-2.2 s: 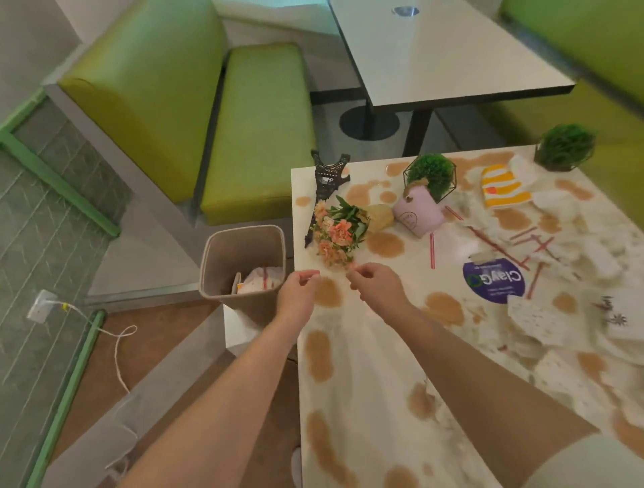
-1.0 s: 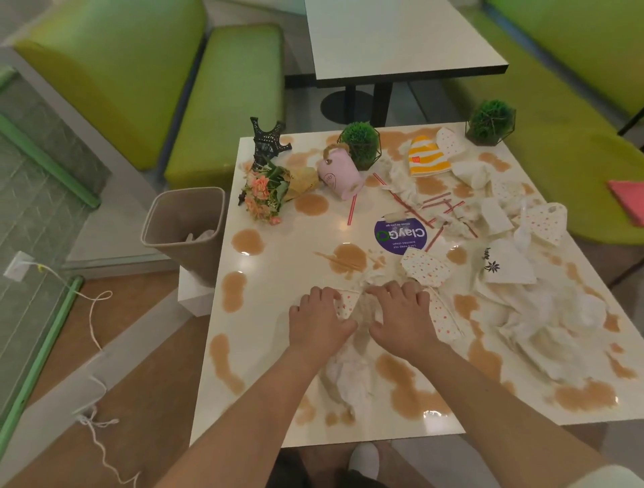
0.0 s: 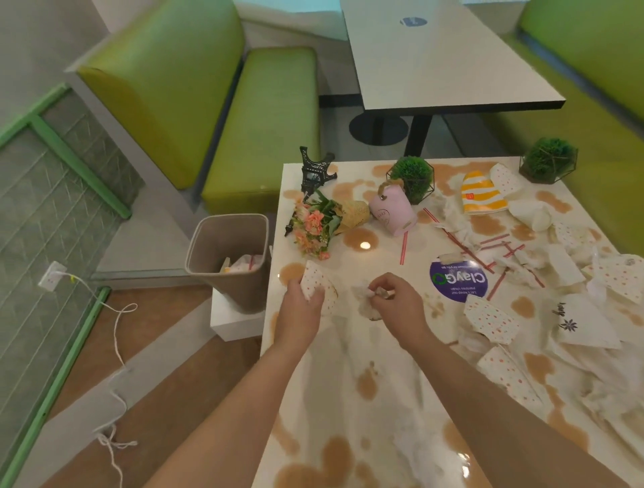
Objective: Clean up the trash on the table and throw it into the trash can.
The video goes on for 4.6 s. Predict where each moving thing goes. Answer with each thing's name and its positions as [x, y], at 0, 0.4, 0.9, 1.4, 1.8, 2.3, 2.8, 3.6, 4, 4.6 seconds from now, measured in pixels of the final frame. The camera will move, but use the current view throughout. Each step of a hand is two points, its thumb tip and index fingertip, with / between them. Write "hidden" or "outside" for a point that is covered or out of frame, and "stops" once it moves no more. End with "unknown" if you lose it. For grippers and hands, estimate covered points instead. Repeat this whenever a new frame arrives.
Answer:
flattened polka-dot paper cup: [318, 286] [229, 252] [223, 253] hidden hidden hidden hidden hidden hidden hidden
small crumpled tissue: [368, 303] [283, 266] [240, 239] hidden hidden hidden hidden hidden hidden hidden
flattened white paper cup: hidden hidden hidden hidden hidden [435, 389] [442, 377] [362, 342] [279, 288] [206, 232]
large crumpled tissue: [423, 448] [423, 448] [423, 448] [423, 448] [423, 448] [423, 448] [423, 448] [391, 390] [315, 314] [247, 249]
left hand: [319, 285]/[305, 276] [226, 259]/[213, 248] [207, 234]/[192, 232] [207, 244]/[210, 241] [271, 268]/[274, 267] [402, 351]/[399, 348] [428, 379]/[413, 369] [353, 352]/[346, 338] [265, 283]/[267, 282] [205, 235]/[200, 233]
right hand: [377, 299]/[369, 292] [282, 257]/[285, 259] [245, 234]/[245, 231] [243, 248]/[246, 240] [306, 276]/[305, 276] [447, 356]/[441, 359] [465, 398]/[463, 385] [405, 395]/[399, 391] [319, 304]/[320, 297] [248, 234]/[252, 232]

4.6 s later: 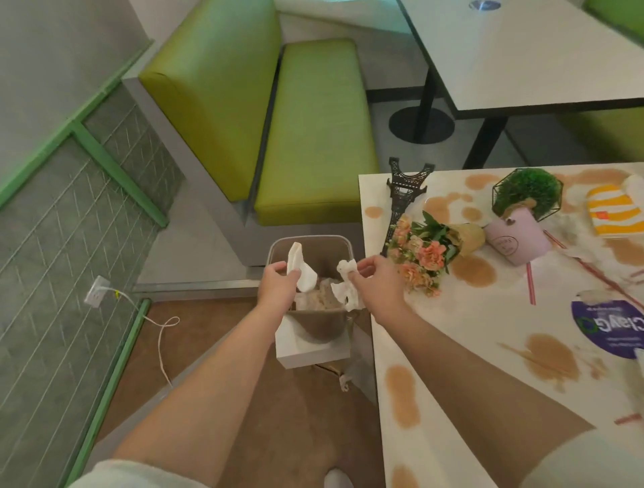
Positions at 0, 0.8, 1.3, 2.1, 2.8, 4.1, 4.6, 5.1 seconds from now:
flattened polka-dot paper cup: outside outside outside outside [602, 390] [305, 266] hidden hidden
flattened polka-dot paper cup: outside outside outside outside outside [372, 273] [330, 264] hidden
left hand: [296, 269]/[286, 264] [353, 281]/[356, 279] [550, 359]/[544, 354] outside outside/[590, 375] [311, 264]/[283, 259] [302, 265]/[299, 263] [410, 296]/[404, 297]
right hand: [352, 271]/[357, 268] [400, 291]/[390, 288] [609, 363]/[594, 361] outside outside [381, 284]/[385, 275] [333, 280]/[338, 263] [460, 314]/[459, 320]

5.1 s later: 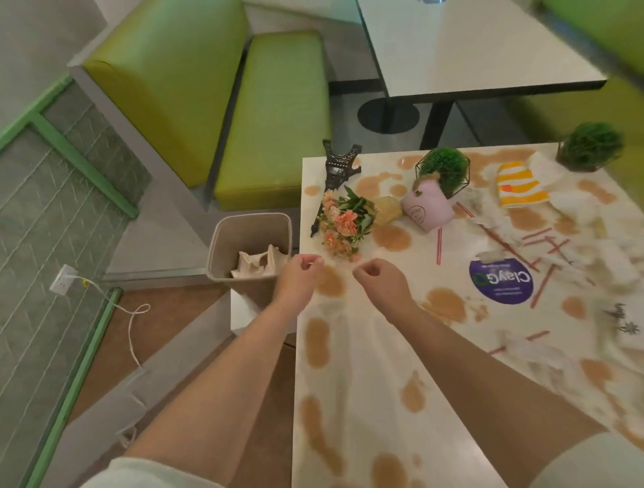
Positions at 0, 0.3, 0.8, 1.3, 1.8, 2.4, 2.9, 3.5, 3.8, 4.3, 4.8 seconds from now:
red straw: [518, 343] [518, 343] [525, 348] [518, 347] [497, 290] [307, 251] [242, 235] hidden hidden hidden hidden
stained crumpled tissue: [531, 354] [531, 354] [509, 345] [529, 346] [511, 304] [348, 270] [288, 231] hidden hidden hidden hidden
left hand: [320, 256]/[319, 258] [411, 295]/[406, 296] [500, 349]/[486, 341] [500, 347]/[486, 341] [468, 318]/[475, 315] [303, 279]/[303, 275] [243, 257]/[239, 253] [254, 251]/[256, 247] [312, 263]/[313, 261] [477, 334]/[469, 326] [569, 384]/[545, 337]
right hand: [358, 268]/[358, 273] [450, 308]/[447, 313] [541, 374]/[540, 345] [578, 343]/[562, 336] [544, 323]/[536, 294] [357, 262]/[358, 267] [288, 227]/[285, 226] [283, 243]/[281, 243] [348, 253]/[345, 260] [518, 333]/[515, 338] [609, 387]/[611, 398]

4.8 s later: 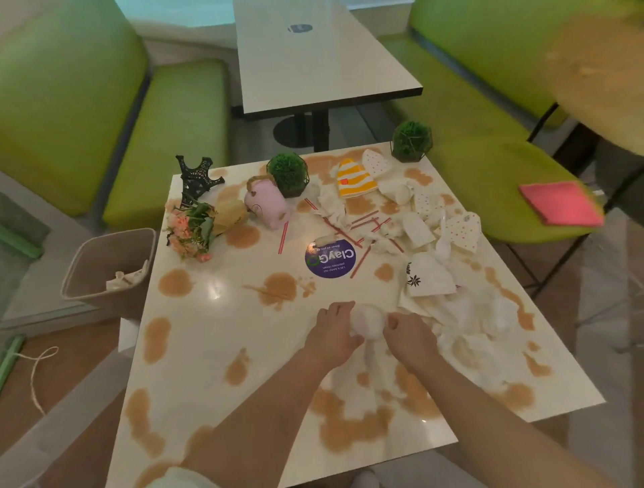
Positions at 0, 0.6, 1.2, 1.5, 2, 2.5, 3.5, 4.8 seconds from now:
round white plastic lid: [366, 321] [372, 313] [355, 274] [318, 262] [178, 265] [90, 253] hidden hidden
paper cup with black flower print: [429, 277] [427, 274] [409, 273] [369, 254] [229, 251] [163, 258] [138, 271] [138, 271]
twisted crumpled tissue: [330, 203] [330, 203] [330, 203] [330, 203] [330, 203] [330, 203] [330, 203] [327, 218]
left hand: [362, 334]/[350, 299] [374, 331]/[364, 296] [349, 274]/[343, 262] [311, 268]/[303, 257] [172, 270]/[167, 263] [87, 265]/[81, 260] [156, 252]/[160, 260] [285, 236]/[276, 245]
right hand: [392, 330]/[389, 338] [413, 294]/[415, 287] [403, 285]/[433, 257] [371, 257]/[383, 235] [217, 251]/[224, 241] [138, 256]/[146, 253] [190, 254]/[191, 260] [343, 217]/[329, 203]

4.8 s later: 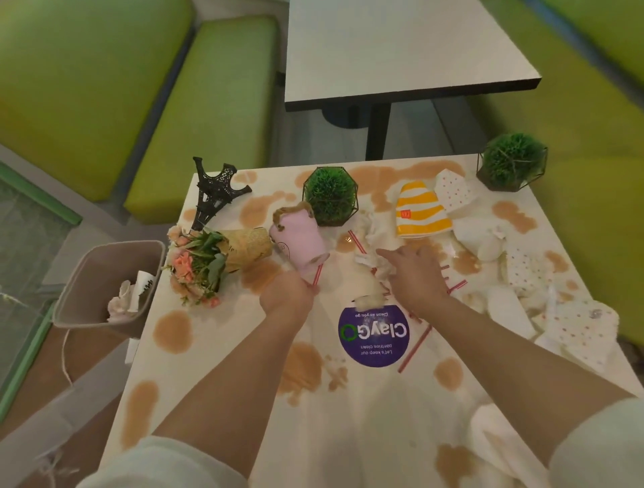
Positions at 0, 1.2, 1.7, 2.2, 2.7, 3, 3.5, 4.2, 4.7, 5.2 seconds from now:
red straw: [317, 276] [137, 266] [71, 272] hidden hidden hidden hidden hidden hidden hidden
twisted crumpled tissue: [374, 261] [202, 277] [132, 277] [123, 295] stops
red straw: [393, 298] [393, 298] [393, 298] [393, 298] [393, 298] [393, 298] [393, 298] [362, 282] [348, 283] [308, 278]
red straw: [357, 242] [357, 242] [357, 242] [357, 242] [357, 242] [357, 242] [357, 242] [362, 251] [359, 256] [345, 240]
left hand: [316, 284]/[304, 292] [144, 293]/[139, 274] [67, 286]/[67, 274] [58, 287]/[67, 279] [168, 283]/[174, 287] [251, 294]/[250, 298] [338, 295]/[336, 296] [359, 260]/[357, 266] [352, 273]/[352, 278] [309, 272]/[311, 272]
right hand: [397, 272]/[381, 247] [186, 286]/[179, 272] [104, 279]/[110, 273] [105, 294]/[110, 280] [201, 285]/[205, 298] [312, 293]/[313, 305] [407, 301]/[408, 299] [370, 276]/[367, 283] [373, 269]/[385, 277] [343, 273]/[347, 272]

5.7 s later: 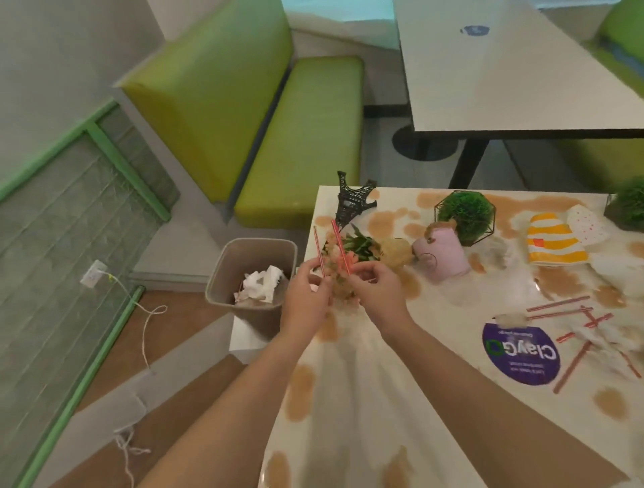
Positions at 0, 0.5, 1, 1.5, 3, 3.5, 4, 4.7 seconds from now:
red straw: [319, 252] [233, 267] hidden hidden hidden hidden hidden hidden
red straw: [341, 248] [258, 257] hidden hidden hidden hidden hidden hidden
red straw: [557, 303] [557, 303] [557, 303] [557, 303] [535, 307] [465, 236] [308, 244] hidden
red straw: [560, 313] [560, 313] [560, 313] [560, 313] [544, 316] [506, 266] [354, 243] [249, 257]
left hand: [329, 278]/[326, 260] [230, 282]/[227, 274] [252, 282]/[254, 283] [402, 285]/[399, 293] [517, 304]/[513, 294] [472, 260]/[468, 258] [317, 267]/[310, 258] [220, 282]/[221, 274]
right hand: [348, 278]/[349, 271] [258, 276]/[260, 272] [279, 282]/[275, 280] [436, 285]/[434, 292] [600, 306]/[593, 302] [533, 289]/[533, 279] [357, 270]/[359, 264] [249, 273]/[248, 266]

